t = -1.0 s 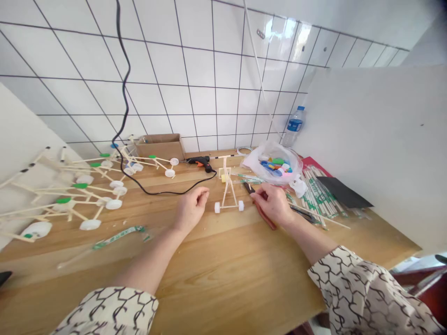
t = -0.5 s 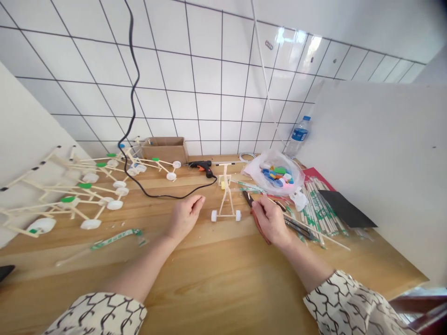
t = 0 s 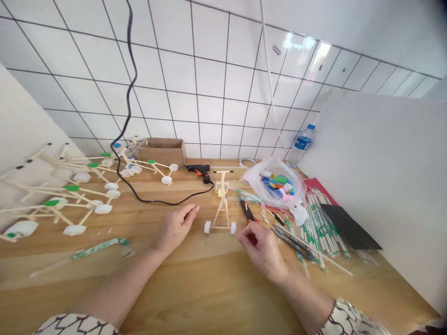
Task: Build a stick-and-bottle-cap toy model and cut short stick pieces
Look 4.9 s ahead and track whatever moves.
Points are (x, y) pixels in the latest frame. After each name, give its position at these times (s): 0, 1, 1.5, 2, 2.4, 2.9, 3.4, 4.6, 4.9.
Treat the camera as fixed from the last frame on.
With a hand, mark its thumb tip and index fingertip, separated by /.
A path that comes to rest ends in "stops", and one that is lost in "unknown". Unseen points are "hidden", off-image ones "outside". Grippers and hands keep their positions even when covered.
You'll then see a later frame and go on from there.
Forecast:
small clear bag of green clay: (280, 180) hidden hidden (275, 175) (242, 211) (254, 213) (244, 224) (221, 247) (223, 246)
left hand: (198, 209)/(199, 211) (197, 209)/(201, 211) (197, 211)/(200, 212) (198, 209)/(201, 210) (206, 210)/(212, 207) (136, 240)/(152, 224) unknown

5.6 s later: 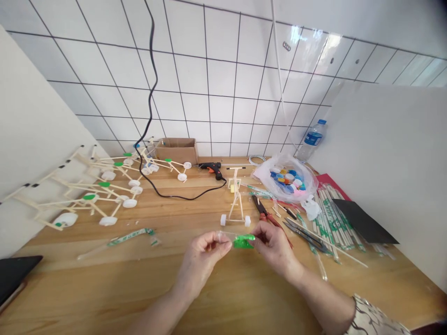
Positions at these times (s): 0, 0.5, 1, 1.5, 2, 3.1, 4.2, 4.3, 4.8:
small clear bag of green clay: (241, 241) (242, 243) (245, 243) (245, 243) (245, 244) (244, 248) (248, 242) (248, 243) (251, 247)
small piece of green clay: hidden hidden hidden hidden hidden hidden (227, 237) (228, 240) (233, 245)
left hand: (231, 241)/(230, 243) (232, 243)/(233, 248) (226, 247)/(233, 261) (228, 250)/(242, 242) (231, 244)/(241, 241) (234, 250)/(238, 245) (230, 239)/(234, 239) (232, 240)/(236, 241) (239, 247)/(241, 247)
right hand: (249, 239)/(254, 244) (243, 252)/(248, 254) (247, 250)/(250, 252) (247, 249)/(251, 256) (243, 249)/(245, 257) (242, 253)/(239, 258) (240, 246)/(241, 252) (238, 250)/(238, 249) (238, 253)/(248, 260)

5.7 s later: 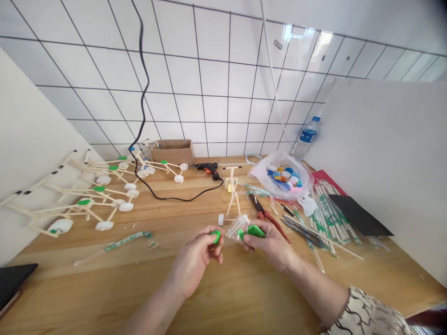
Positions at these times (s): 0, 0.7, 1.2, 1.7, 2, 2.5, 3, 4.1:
small clear bag of green clay: (248, 230) (244, 236) (238, 249) (242, 259) (239, 256) (274, 199) hidden (282, 172)
small piece of green clay: (216, 236) (212, 245) (209, 245) (214, 248) (209, 250) (222, 242) (230, 243) (238, 249)
left hand: (220, 235)/(223, 233) (228, 244)/(230, 235) (227, 240)/(228, 244) (234, 248)/(234, 244) (229, 244)/(227, 258) (228, 247)/(229, 235) (234, 244)/(232, 251) (238, 246)/(236, 258)
right hand: (244, 238)/(243, 235) (239, 243)/(239, 242) (235, 253)/(233, 254) (236, 248)/(242, 261) (237, 246)/(243, 259) (273, 195)/(276, 202) unknown

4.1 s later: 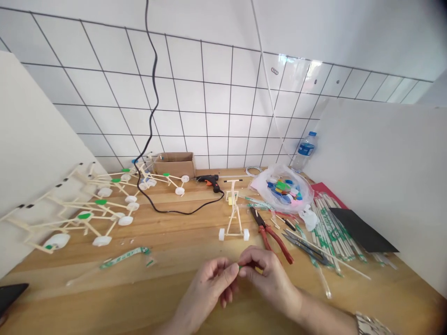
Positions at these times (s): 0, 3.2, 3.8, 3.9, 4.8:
small clear bag of green clay: (282, 186) hidden (273, 188) stops
small piece of green clay: (239, 267) (231, 261) (234, 266) (237, 267) (234, 274)
left hand: (239, 264)/(237, 277) (233, 262)/(235, 260) (234, 260)/(237, 247) (233, 260)/(239, 249) (244, 281)/(243, 279)

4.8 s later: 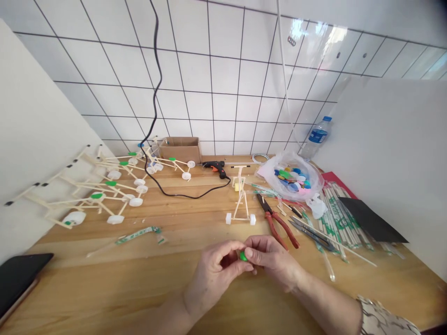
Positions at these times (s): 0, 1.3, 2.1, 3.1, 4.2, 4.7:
left hand: (251, 262)/(251, 259) (244, 251)/(247, 251) (247, 255)/(248, 249) (246, 250)/(252, 251) (245, 251)/(250, 249) (245, 250)/(249, 248)

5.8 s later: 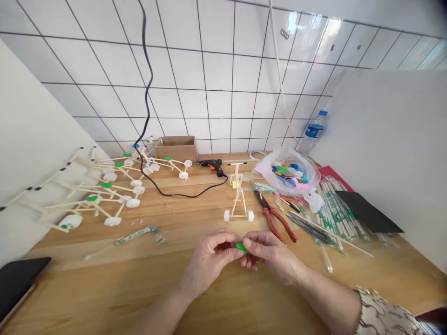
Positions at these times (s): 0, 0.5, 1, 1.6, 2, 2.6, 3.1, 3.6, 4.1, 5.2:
left hand: (245, 249)/(249, 251) (244, 249)/(247, 251) (241, 246)/(241, 242) (241, 249)/(243, 247) (239, 250)/(243, 243) (241, 252)/(243, 249) (242, 252)/(243, 250) (243, 255)/(243, 251) (244, 255)/(242, 247) (243, 251)/(247, 248)
right hand: (245, 241)/(244, 256) (242, 243)/(245, 256) (239, 253)/(242, 248) (242, 258)/(245, 255) (247, 255)/(247, 254) (246, 257)/(249, 259) (245, 260)/(247, 259) (244, 264)/(245, 260) (246, 250)/(246, 254) (243, 246)/(245, 256)

